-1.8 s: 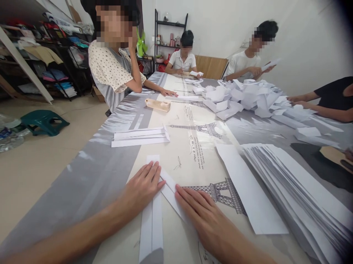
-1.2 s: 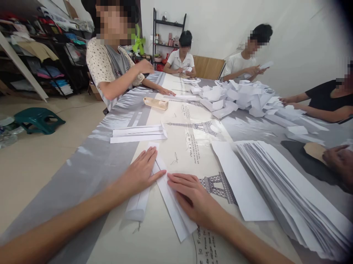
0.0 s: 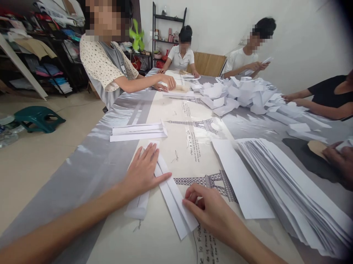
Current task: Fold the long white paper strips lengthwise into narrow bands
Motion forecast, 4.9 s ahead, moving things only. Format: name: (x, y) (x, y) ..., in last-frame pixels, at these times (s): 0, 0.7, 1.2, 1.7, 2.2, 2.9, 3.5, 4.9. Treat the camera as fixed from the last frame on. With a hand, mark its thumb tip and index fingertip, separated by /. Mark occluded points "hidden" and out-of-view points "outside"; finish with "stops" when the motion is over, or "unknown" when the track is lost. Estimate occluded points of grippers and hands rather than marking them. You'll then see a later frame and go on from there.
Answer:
long white paper strip with lengthwise folds: (172, 195) (172, 194) (170, 193) (169, 189) (167, 187) (169, 188) (176, 181) (172, 180)
left hand: (172, 173)/(161, 151) (179, 190)/(164, 159) (175, 185)/(163, 155) (159, 161)/(158, 146) (156, 158)/(157, 144) (155, 171)/(164, 178) (163, 177)/(164, 182) (163, 174)/(167, 169)
right hand: (187, 201)/(188, 204) (191, 203)/(187, 205) (201, 244)/(184, 223) (196, 227)/(178, 217) (196, 223)/(175, 207) (183, 189)/(180, 188) (184, 185)/(184, 179) (193, 205)/(169, 184)

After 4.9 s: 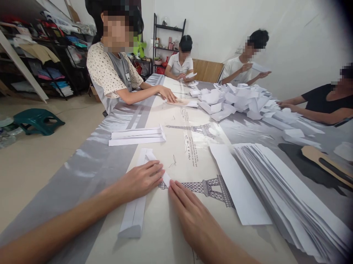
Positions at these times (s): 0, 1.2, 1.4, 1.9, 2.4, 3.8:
folded white paper band with curled end flap: (137, 197) (137, 197) (137, 197) (137, 197) (137, 197) (132, 190)
long white paper strip with lengthwise folds: (170, 185) (173, 191) (173, 190) (171, 188) (174, 192) (171, 201)
left hand: (161, 179)/(164, 174) (166, 177)/(158, 166) (165, 177)/(159, 164) (165, 178)/(158, 158) (170, 180)/(160, 160) (160, 183)/(165, 171)
right hand: (190, 211)/(167, 189) (182, 201)/(169, 192) (183, 208)/(170, 194) (185, 215)/(172, 195) (206, 246)/(190, 226) (170, 195)/(164, 181)

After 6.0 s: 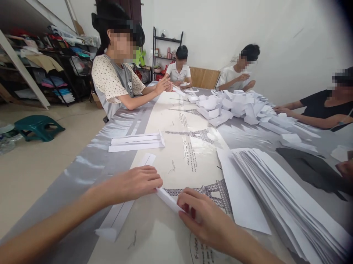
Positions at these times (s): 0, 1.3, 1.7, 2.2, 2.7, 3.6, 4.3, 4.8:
folded white paper band with curled end flap: (127, 198) (127, 198) (128, 196) (150, 200) (156, 202) (147, 197) (164, 194) (161, 191)
long white paper strip with lengthwise folds: (173, 203) (170, 202) (177, 201) (181, 204) (178, 199) (191, 182) (185, 201) (178, 197)
left hand: (157, 187)/(153, 193) (155, 159)/(155, 159) (144, 171)/(151, 163) (157, 178)/(164, 170) (166, 187)/(171, 172) (149, 173)/(153, 163) (173, 180)/(175, 166) (169, 176)/(172, 163)
right hand: (185, 213)/(186, 217) (176, 216)/(168, 205) (179, 210)/(172, 203) (180, 205)/(174, 199) (178, 202)/(172, 193) (191, 186)/(190, 184) (182, 197)/(173, 183) (173, 195)/(169, 176)

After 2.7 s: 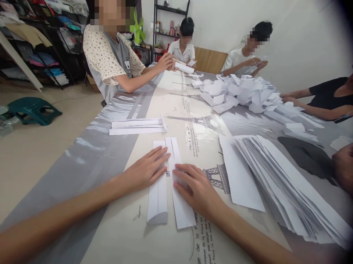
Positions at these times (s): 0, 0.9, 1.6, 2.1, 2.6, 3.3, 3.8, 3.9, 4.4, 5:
folded white paper band with curled end flap: (158, 182) (148, 177) (165, 175) (162, 172) stops
long white paper strip with lengthwise folds: (179, 180) (191, 165) (186, 181) (178, 178) (178, 179) (177, 177) (177, 176) stops
left hand: (167, 169)/(172, 155) (150, 155)/(154, 146) (174, 162)/(176, 150) (170, 159)/(173, 147) stops
right hand: (179, 182)/(173, 174) (192, 169)/(190, 167) (182, 178)/(174, 166) (174, 176)/(170, 159) (175, 178)/(171, 162) (182, 220)/(177, 225) (175, 222)/(176, 219) (174, 221)/(177, 220) (175, 215)/(179, 221) (176, 204)/(175, 212)

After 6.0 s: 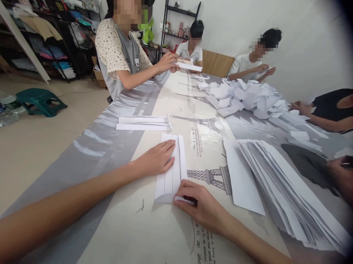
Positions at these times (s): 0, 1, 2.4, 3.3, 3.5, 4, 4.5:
left hand: (174, 158)/(176, 145) (174, 157)/(178, 145) (173, 208)/(183, 193) (171, 213)/(182, 199) (175, 213)/(183, 199) (174, 213)/(181, 203) (171, 215)/(177, 203)
right hand: (177, 201)/(179, 210) (178, 199)/(181, 194) (182, 194)/(191, 186) (192, 197)/(189, 186) (193, 195)/(188, 187) (192, 215)/(183, 201) (189, 224)/(184, 203)

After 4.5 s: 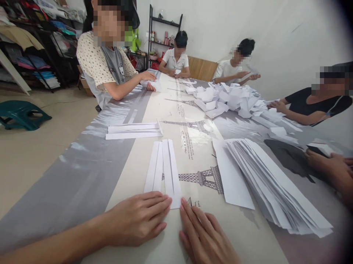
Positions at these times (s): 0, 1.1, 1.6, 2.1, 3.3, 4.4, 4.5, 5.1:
folded white paper band with curled end flap: (154, 176) (154, 176) (150, 181) (136, 194) (136, 170) (138, 197) (139, 199) (134, 203)
long white paper strip with lengthwise folds: (172, 175) (177, 173) (173, 183) (169, 193) (141, 135) (153, 154) (151, 154) (149, 153)
wide flat white paper strip: (232, 175) (232, 175) (232, 175) (232, 175) (214, 166) (219, 170) stops
left hand: (167, 222)/(172, 210) (158, 221)/(170, 213) (144, 172)/(160, 162) (132, 170)/(152, 163) (128, 141)/(131, 137) (136, 162)/(139, 151) (137, 165)/(140, 153) (139, 174)/(151, 162)
right hand: (186, 230)/(180, 209) (186, 208)/(180, 206) unknown

